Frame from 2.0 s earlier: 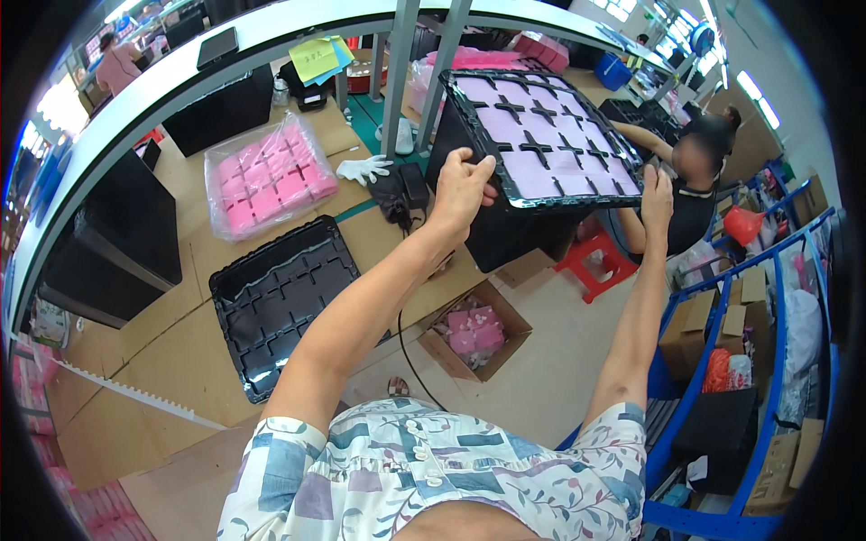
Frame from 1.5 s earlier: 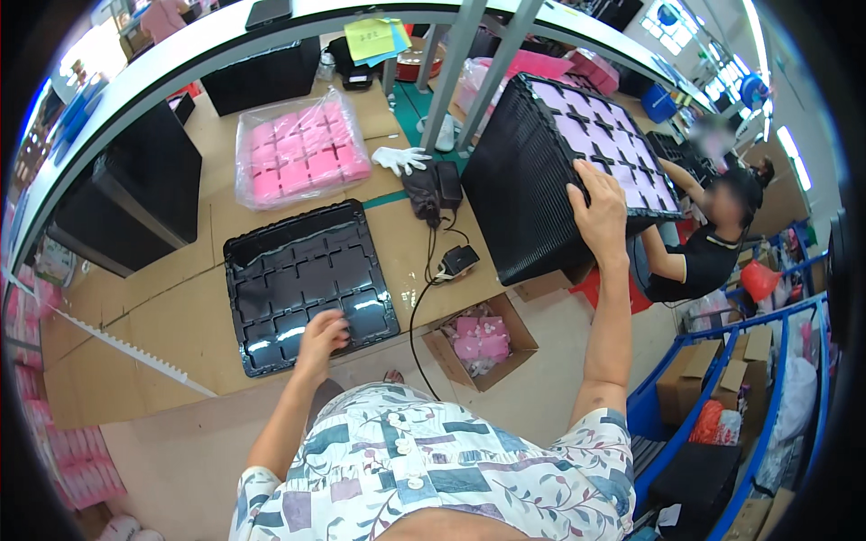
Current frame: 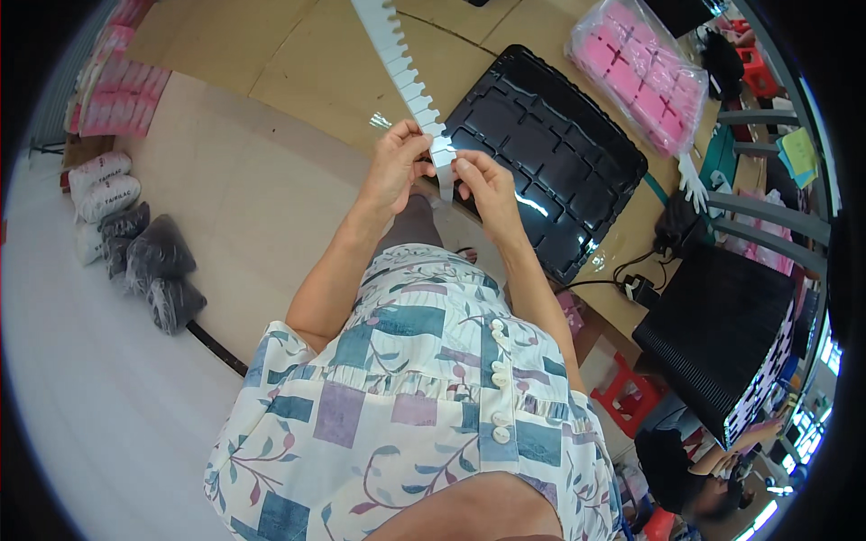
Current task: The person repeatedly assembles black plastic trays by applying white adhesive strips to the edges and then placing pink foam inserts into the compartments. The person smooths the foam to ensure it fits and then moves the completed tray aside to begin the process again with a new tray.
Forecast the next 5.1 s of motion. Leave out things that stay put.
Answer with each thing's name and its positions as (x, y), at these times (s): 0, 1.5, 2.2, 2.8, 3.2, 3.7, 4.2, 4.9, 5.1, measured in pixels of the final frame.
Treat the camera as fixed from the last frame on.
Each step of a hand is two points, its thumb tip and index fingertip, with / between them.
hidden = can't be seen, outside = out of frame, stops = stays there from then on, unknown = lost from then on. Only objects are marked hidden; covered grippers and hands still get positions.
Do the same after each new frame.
long white strip of adhesive tabs: (399, 65) (360, 65) (390, 61) (382, 59) (397, 50) (406, 36) (398, 24) (376, 15) (380, 15)
small white adhesive tab: (444, 154) (449, 163) (449, 163) (486, 164) hidden hidden hidden hidden hidden
small white adhesive tab: hidden hidden hidden hidden (434, 131) (450, 131) (458, 118) (510, 97) (531, 85)
left hand: (431, 136)/(434, 132) (394, 131)/(401, 129) (427, 143)/(435, 146) (421, 141)/(427, 139) (435, 145)/(440, 139) (447, 123)/(446, 126) (450, 110)/(456, 109) (431, 106)/(436, 110) (426, 115)/(431, 118)
right hand: (458, 165)/(448, 160) (451, 160)/(457, 157) (457, 160)/(463, 158) (488, 159)/(486, 157) (451, 130)/(453, 125) (458, 135)/(461, 137) (468, 124)/(471, 121) (512, 103)/(514, 104) (537, 84)/(541, 86)

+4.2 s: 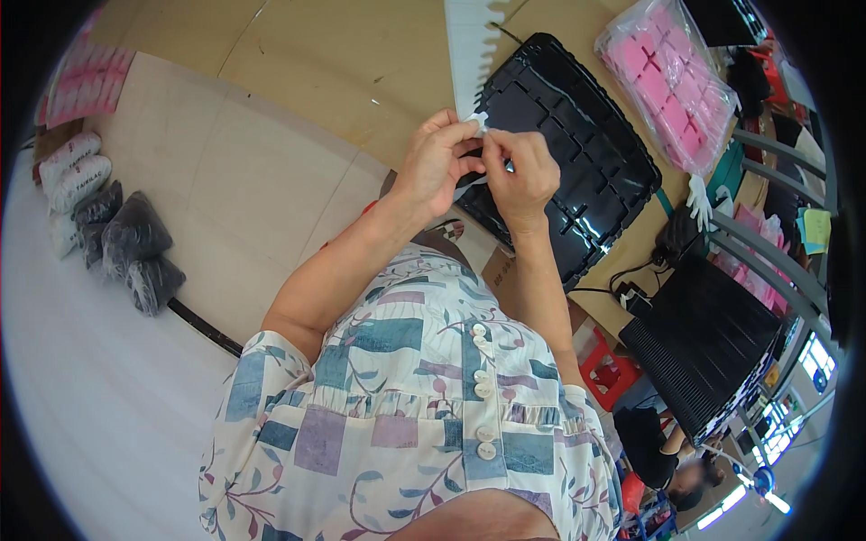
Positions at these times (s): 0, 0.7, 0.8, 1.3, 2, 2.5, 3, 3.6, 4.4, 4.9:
long white strip of adhesive tabs: (468, 54) (404, 27) (403, 26) (409, 17) (451, 18) (434, 17) (449, 8) (442, 12) (296, 47) (307, 40)
small white adhesive tab: (482, 131) (536, 106) (555, 89) (547, 71) (546, 71) (575, 73) hidden hidden hidden hidden
small white adhesive tab: hidden hidden hidden hidden hidden hidden (508, 120) (530, 164) (632, 176) (602, 189)
left hand: (474, 122)/(481, 120) (451, 111)/(455, 115) (442, 120)/(447, 123) (457, 115)/(462, 119) (467, 118)/(461, 127) (467, 121)/(465, 126) (501, 117)/(510, 109) (511, 118)/(512, 122) (488, 176)/(483, 183) (506, 180)/(505, 186)
right hand: (493, 139)/(498, 138) (538, 114)/(540, 114) (563, 89)/(565, 91) (557, 69)/(560, 72) (547, 73)/(557, 74) (581, 80)/(582, 80) (522, 122)/(517, 121) (540, 164)/(543, 164) (639, 177)/(642, 178) (628, 175)/(635, 178)

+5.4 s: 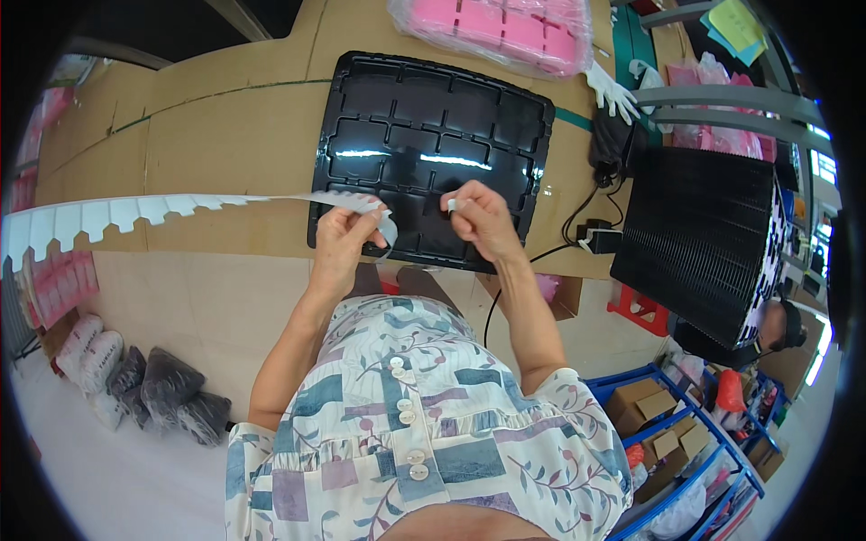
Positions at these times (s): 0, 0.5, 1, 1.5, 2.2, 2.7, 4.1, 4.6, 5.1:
long white strip of adhesive tabs: (169, 206) (163, 202) (174, 241) (215, 285) (217, 272) (181, 270) (71, 238) stops
small white adhesive tab: hidden (384, 188) (446, 211) (493, 238) (528, 258) (548, 270) hidden hidden hidden
pink foam insert sheet: (498, 24) (498, 24) (498, 24) hidden hidden hidden outside outside (481, 72)
left hand: (378, 212)/(383, 206) (385, 193)/(388, 175) (375, 198)/(385, 203) (376, 245)/(377, 250) (376, 236)/(377, 243) (219, 267)/(226, 261) (447, 44)/(449, 38) outside (373, 108)/(378, 90)
right hand: (458, 197)/(452, 196) (398, 192)/(402, 181) (454, 207)/(458, 205) (498, 232)/(503, 230) (492, 239)/(499, 237) (552, 272)/(551, 275) (490, 17)/(494, 19) (505, 3)/outside (590, 128)/(553, 92)

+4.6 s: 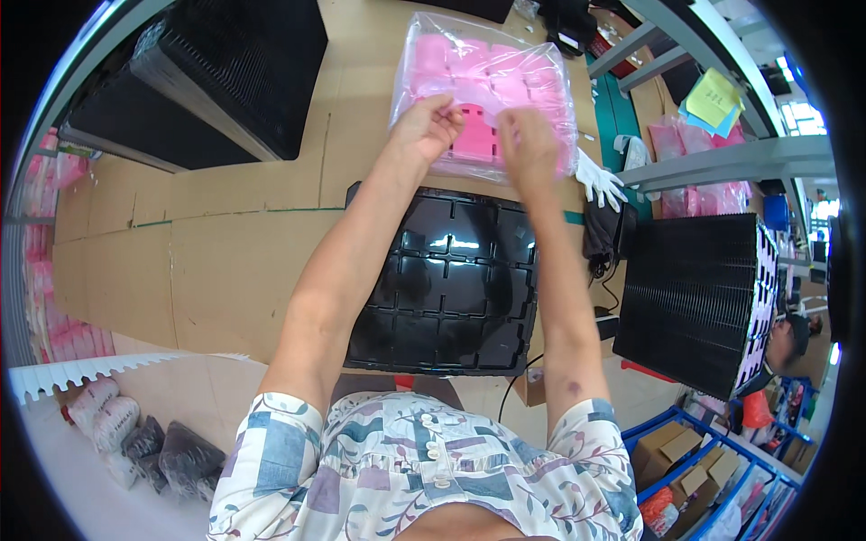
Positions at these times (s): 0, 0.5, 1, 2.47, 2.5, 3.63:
pink foam insert sheet: (484, 101) (489, 201) (476, 269) (445, 317) stops
left hand: (440, 88)/(446, 94) (387, 239)/(390, 220) (368, 293)/(367, 282) (361, 334)/(357, 326) stops
right hand: (498, 122)/(502, 114) (584, 228)/(547, 200) (529, 306)/(526, 306) (515, 338)/(524, 344) stops

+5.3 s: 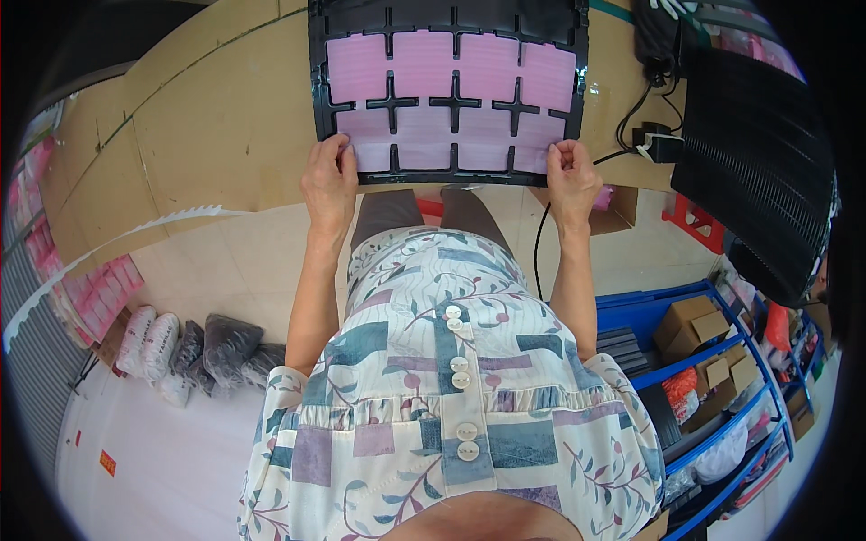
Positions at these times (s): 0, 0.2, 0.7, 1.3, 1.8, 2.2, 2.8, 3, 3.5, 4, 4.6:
pink foam insert sheet: (453, 103) (452, 103) (454, 103) (454, 101) (456, 101) (455, 79) stops
left hand: (347, 149)/(346, 139) (347, 149)/(346, 139) (352, 152)/(347, 138) (405, 127)/(401, 99) (409, 67)/(415, 46) (472, 110)/(475, 73) (437, 65)/(433, 25) (432, 62)/(425, 22) (420, 58)/(385, 9) (416, 56)/(374, 8) (381, 25)/outside
right hand: (555, 148)/(559, 152) (556, 148)/(558, 151) (557, 152)/(564, 146) (520, 136)/(526, 107) (498, 68)/(504, 60) (517, 5)/(520, 0) (474, 66)/(484, 26) (478, 63)/(491, 28) (500, 59)/(520, 27) (518, 52)/(548, 17) (533, 38)/(561, 14)

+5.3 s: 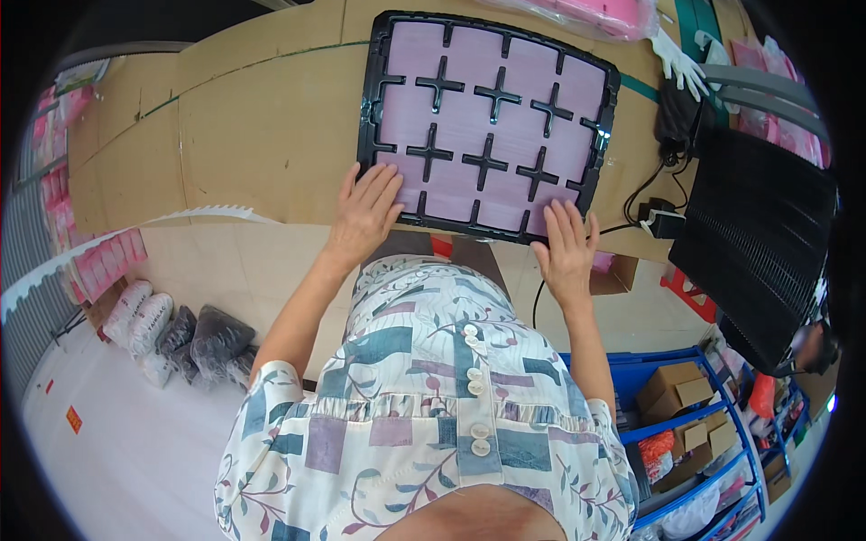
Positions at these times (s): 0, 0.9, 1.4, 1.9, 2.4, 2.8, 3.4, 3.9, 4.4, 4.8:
pink foam insert sheet: (491, 128) (488, 122) (463, 128) (464, 128) (465, 127) (464, 128) (468, 125) (471, 124) (493, 127) (493, 127)
left hand: (396, 199)/(399, 175) (393, 181)/(389, 156) (377, 197)/(379, 176) (362, 198)/(366, 188) (392, 204)/(393, 183) (400, 200)/(402, 186) (401, 216)/(402, 190) (429, 187)/(421, 151) (454, 112)/(433, 66) (404, 93)/(386, 63)
right hand: (537, 239)/(551, 207) (440, 36)/(437, 23) (426, 33)/(426, 18) (423, 200)/(427, 194) (421, 192)/(428, 188) (425, 194)/(429, 190) (434, 207)/(418, 174) (450, 184)/(441, 153) (586, 223)/(591, 206) (587, 237)/(594, 222)

